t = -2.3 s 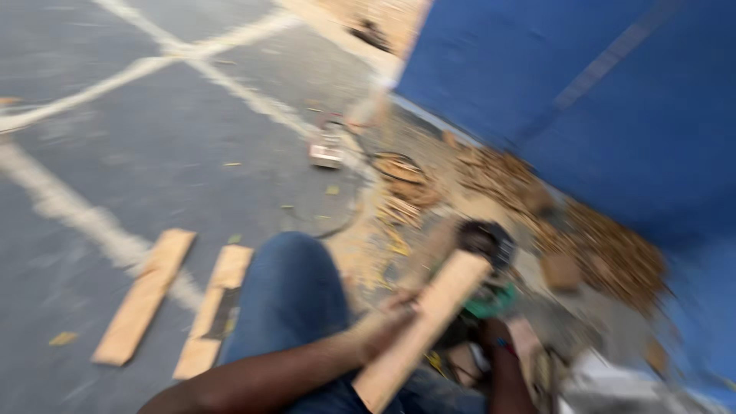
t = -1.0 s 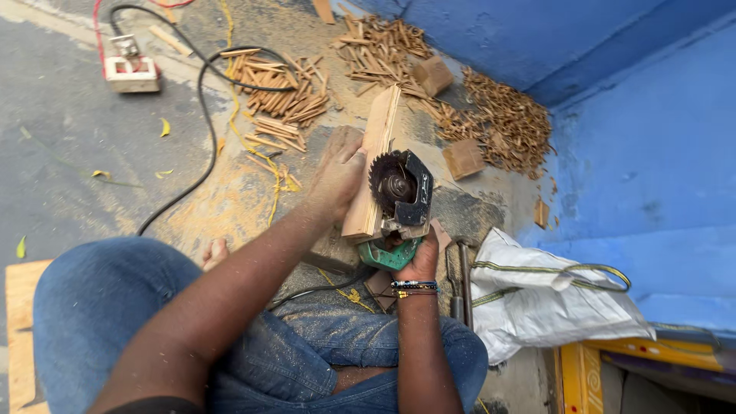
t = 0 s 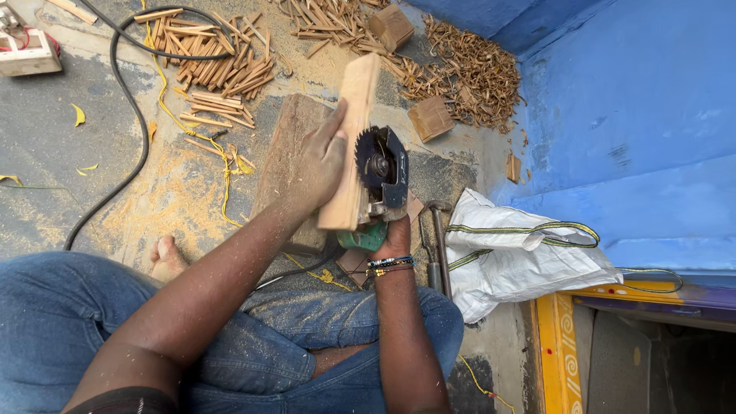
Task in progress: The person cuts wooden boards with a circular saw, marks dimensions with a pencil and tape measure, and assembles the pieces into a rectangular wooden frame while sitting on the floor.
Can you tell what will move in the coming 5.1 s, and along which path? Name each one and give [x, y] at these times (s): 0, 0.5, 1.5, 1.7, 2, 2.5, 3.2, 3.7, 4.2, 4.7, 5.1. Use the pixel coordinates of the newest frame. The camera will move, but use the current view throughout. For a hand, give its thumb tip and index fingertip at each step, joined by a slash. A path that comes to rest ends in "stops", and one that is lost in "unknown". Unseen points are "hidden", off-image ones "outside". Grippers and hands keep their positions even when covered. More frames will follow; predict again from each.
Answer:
plywood strip with pencil line: [350, 143] [318, 127] [324, 113] [325, 115] [327, 118] [330, 122] [339, 129] [342, 131] stops
green and black circular saw: [379, 186] [361, 190] [359, 187] [360, 187] [363, 187] [366, 186] [374, 187] [375, 186] [376, 184] [375, 181] [371, 181]
left hand: [338, 133]/[339, 101] [306, 117]/[308, 93] [308, 115]/[309, 84] [308, 115]/[310, 84] [311, 119]/[311, 88] [315, 127]/[315, 95] [327, 131]/[328, 100] [330, 134]/[331, 103] [332, 136]/[333, 103] [331, 137]/[334, 105] [328, 134]/[331, 99]
right hand: [387, 200]/[380, 193] [392, 191]/[377, 183] [392, 191]/[379, 187] [393, 189]/[380, 187] [392, 190]/[381, 189] [393, 190]/[383, 188] [394, 194]/[384, 193] [393, 190]/[382, 191] stops

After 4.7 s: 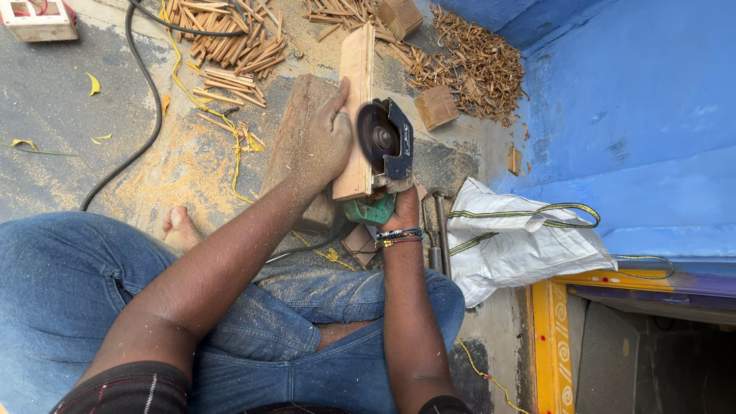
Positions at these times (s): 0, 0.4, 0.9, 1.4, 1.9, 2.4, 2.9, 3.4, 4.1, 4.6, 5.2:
plywood strip with pencil line: [354, 112] [350, 109] [349, 108] [348, 100] [350, 102] [350, 108] [348, 111] [348, 113] [349, 121] [350, 129] [348, 135]
green and black circular saw: [381, 161] [377, 161] [374, 157] [371, 152] [368, 150] [368, 149] [365, 146] [365, 146] [365, 142] stops
left hand: [341, 111]/[344, 80] [338, 107]/[342, 74] [337, 108]/[341, 73] [332, 105]/[335, 72] [337, 103]/[342, 67] [336, 108]/[341, 74] [334, 109]/[339, 75] [334, 113]/[340, 79] [333, 122]/[338, 84] [338, 126]/[342, 93] [335, 131]/[340, 98]
right hand: [401, 167]/[388, 166] [398, 165]/[387, 162] [395, 163]/[387, 162] [397, 161]/[384, 158] [398, 158]/[385, 158] [397, 154]/[383, 156] [396, 153]/[383, 156] stops

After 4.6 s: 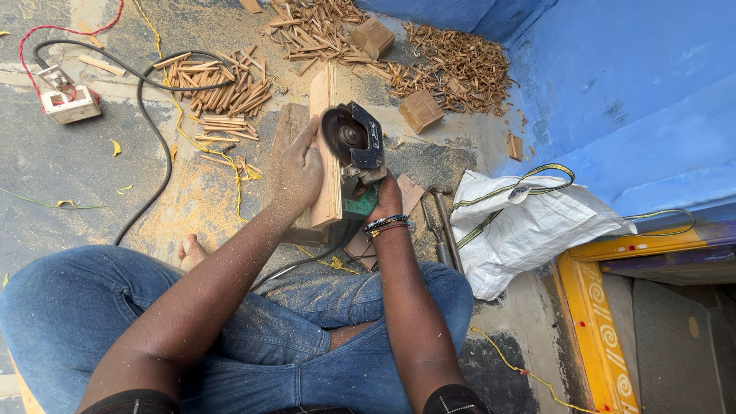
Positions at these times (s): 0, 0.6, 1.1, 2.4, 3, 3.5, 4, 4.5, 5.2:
plywood strip with pencil line: [325, 146] [326, 152] [324, 156] [323, 174] [307, 194] [283, 191] [251, 156] [260, 159] [279, 181]
green and black circular saw: [354, 159] [356, 157] [356, 157] [355, 152] [346, 147] [336, 148] [340, 168] [350, 164] [344, 156]
plywood strip with saw slit: [363, 241] [363, 241] [363, 241] [363, 241] [363, 241] [363, 241] [363, 241] [363, 241] [395, 221]
left hand: [313, 145]/[314, 117] [312, 150]/[314, 122] [312, 155]/[314, 126] [309, 172]/[311, 140] [295, 194]/[296, 165] [268, 190]/[250, 171] [251, 172]/[211, 138] [256, 176]/[217, 136] [269, 195]/[260, 160]
right hand: [380, 164]/[371, 165] [379, 164]/[374, 166] [379, 163]/[373, 165] [376, 157]/[371, 161] [378, 148]/[368, 152] [376, 147]/[363, 150] [381, 164]/[375, 155] [400, 165]/[383, 161] [398, 197]/[430, 199]

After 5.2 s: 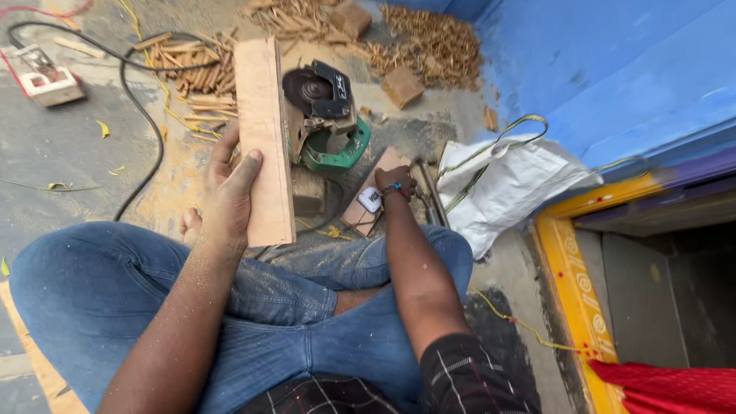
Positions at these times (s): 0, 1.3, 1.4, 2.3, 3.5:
plywood strip with saw slit: [377, 191] [320, 141] [319, 141] [333, 136] [332, 134]
left hand: [258, 155]/[246, 125] [284, 165]/[262, 121] [283, 165]/[261, 123] [301, 177]/[275, 137] [301, 175]/[271, 139]
right hand: [378, 170]/[409, 170] [288, 149]/[342, 81] [292, 149]/[345, 85] [330, 120]/[359, 84] [330, 118]/[357, 86]

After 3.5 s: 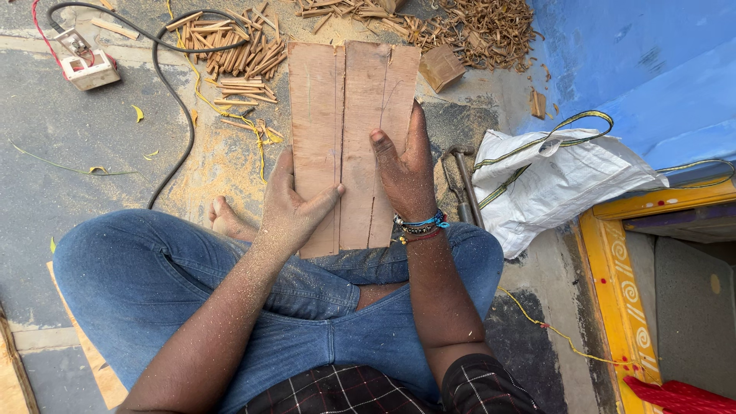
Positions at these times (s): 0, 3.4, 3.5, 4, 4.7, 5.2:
plywood strip with pencil line: [316, 149] [163, 131] [190, 150] [333, 167] [361, 322] [368, 342]
plywood strip with saw slit: [375, 147] [282, 71] [310, 100] [427, 142] [449, 302] [452, 311]
left hand: [340, 187]/[312, 148] [212, 229]/[155, 159] [214, 228]/[149, 158] [289, 231]/[276, 184] [358, 273]/[361, 307] [365, 274]/[367, 308]
right hand: [373, 130]/[403, 94] [262, 94]/[309, 53] [268, 105]/[317, 58] [403, 175]/[398, 122] [513, 311]/[510, 280] [505, 306]/[509, 277]

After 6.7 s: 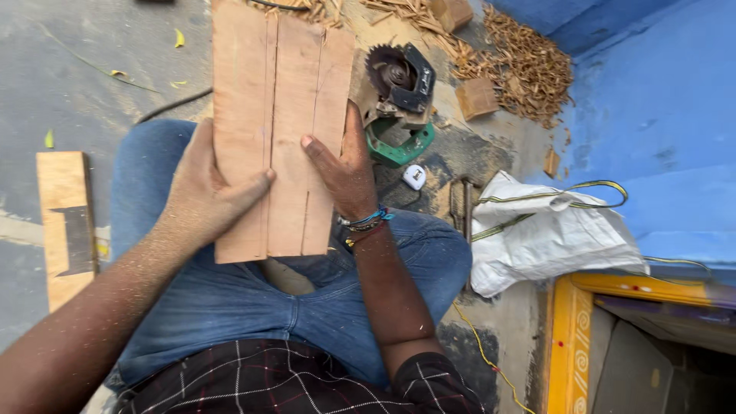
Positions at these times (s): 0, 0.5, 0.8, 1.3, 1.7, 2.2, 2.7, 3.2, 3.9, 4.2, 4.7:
plywood strip with pencil line: [244, 132] [300, 103] [389, 84] [401, 80] [388, 80] [389, 92] [359, 178] [333, 196] [321, 193] [320, 185] [328, 173]
plywood strip with saw slit: [307, 138] [385, 107] [540, 47] [505, 15] [462, 28] [555, 68] [463, 136] [442, 137] stops
blue and white tape measure: [414, 177] [414, 177] [414, 177] [414, 177] [414, 177] [414, 177] [414, 177] [414, 174] [490, 150] [459, 153] [309, 208]
left hand: [268, 177]/[239, 120] [304, 145]/[286, 94] [381, 113]/[370, 51] [395, 111]/[397, 62] [385, 116]/[381, 70] [381, 107]/[378, 46] [351, 188]/[341, 146] [320, 197]/[312, 168] [306, 204]/[302, 170] [310, 195]/[303, 160] [312, 196]/[328, 195]
right hand: [304, 140]/[333, 94] [363, 119]/[398, 74] [445, 106]/[483, 72] [448, 106]/[483, 85] [438, 97]/[468, 78] [521, 133]/[531, 128] [455, 161]/[467, 159] [419, 178]/[426, 163] [482, 153]/[500, 142] [455, 156]/[466, 131] [308, 221]/[309, 192]

